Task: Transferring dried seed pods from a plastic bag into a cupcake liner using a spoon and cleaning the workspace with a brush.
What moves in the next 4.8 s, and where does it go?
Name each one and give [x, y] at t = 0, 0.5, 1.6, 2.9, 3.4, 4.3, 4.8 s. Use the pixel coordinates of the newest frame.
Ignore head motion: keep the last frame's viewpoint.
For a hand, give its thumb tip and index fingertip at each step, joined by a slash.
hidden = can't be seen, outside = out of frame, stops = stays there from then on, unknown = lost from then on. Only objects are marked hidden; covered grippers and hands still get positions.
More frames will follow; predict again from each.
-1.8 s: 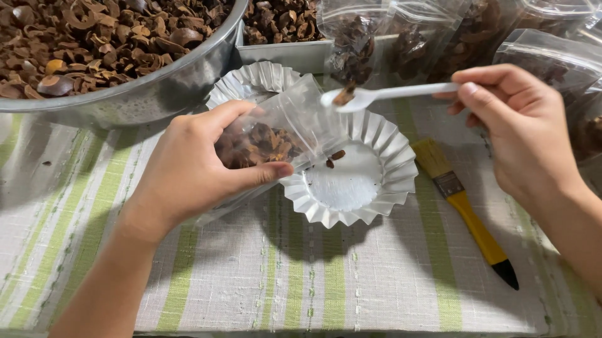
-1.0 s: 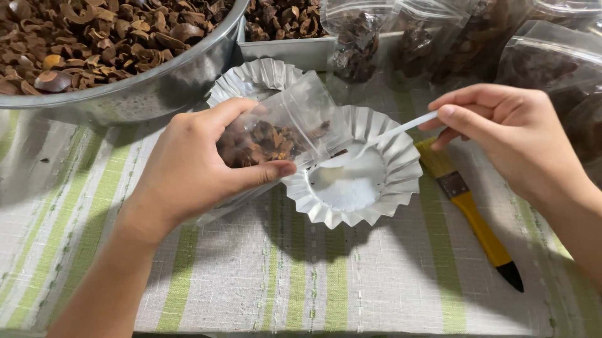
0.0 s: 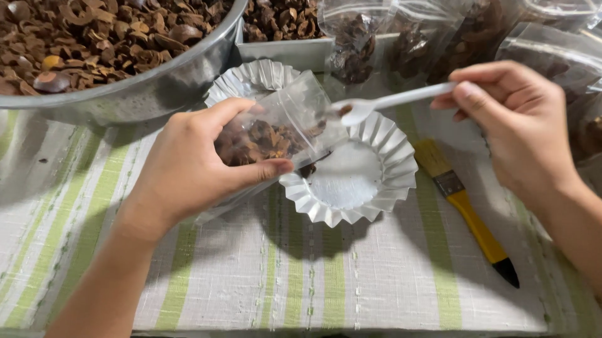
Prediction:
white plastic spoon: [400, 99] [429, 90] [373, 163] [362, 148] [376, 164] [425, 89] [384, 159]
left hand: [291, 173]/[265, 115] [291, 171]/[263, 114] [292, 171]/[266, 116] [294, 172]/[269, 126] [292, 172]/[266, 119] [295, 182]/[274, 138] [295, 176]/[270, 134]
right hand: [456, 88]/[453, 76] [513, 69]/[520, 60] [413, 133]/[408, 130] [412, 133]/[409, 125] [418, 131]/[412, 128] [516, 70]/[518, 59] [432, 129]/[428, 123]

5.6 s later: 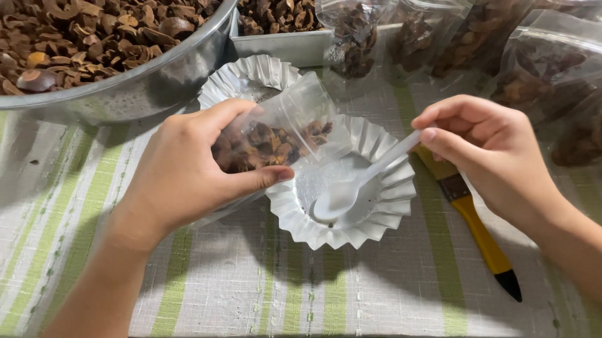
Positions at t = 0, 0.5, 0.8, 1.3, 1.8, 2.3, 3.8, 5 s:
clear zip bag of seed pods: [271, 141] [271, 141] [270, 140] [270, 142] [269, 142] [268, 141] [270, 140] [246, 123]
white plastic spoon: [374, 169] [368, 180] [363, 181] [437, 95] [429, 72] [390, 158] [374, 135] outside
left hand: [292, 179]/[267, 130] [292, 177]/[265, 129] [292, 178]/[267, 130] [292, 180]/[265, 133] [288, 179]/[263, 118] [290, 178]/[261, 120] [290, 178]/[266, 126] [271, 175]/[235, 99]
right hand: [421, 134]/[415, 129] [419, 146]/[413, 142] [413, 144]/[403, 137] [538, 67]/[540, 51] [531, 64]/[534, 57] [440, 116]/[437, 110] [427, 119]/[435, 120] outside

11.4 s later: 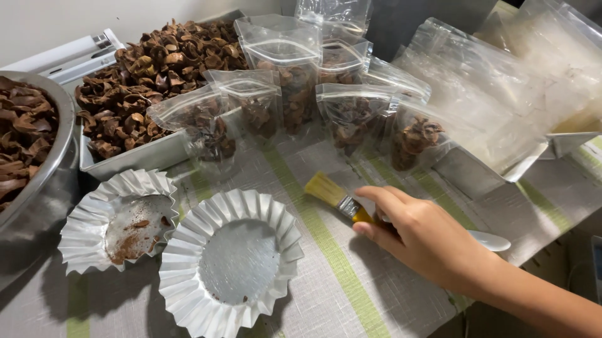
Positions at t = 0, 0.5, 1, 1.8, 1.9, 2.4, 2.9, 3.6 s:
white plastic spoon: [475, 239] hidden hidden [375, 175] [376, 180] [353, 185] [399, 176] [454, 166]
fluted metal cupcake liner: [232, 262] [232, 262] [232, 262] [232, 262] [232, 262] [232, 262] [232, 262] [138, 228]
yellow-handled brush: [360, 216] [363, 235] [363, 235] [363, 235] [363, 235] [363, 235] [363, 235] [356, 245]
empty clear plastic bag: hidden hidden [350, 156] [191, 271] [208, 274] [210, 300] [351, 169] [388, 164]
right hand: [360, 228]/[357, 196] [477, 139]/[500, 129] [412, 231]/[407, 249] [454, 145]/[446, 125] [458, 151]/[454, 130] [412, 172]/[421, 195] [395, 167]/[429, 199] [383, 272]/[375, 255]

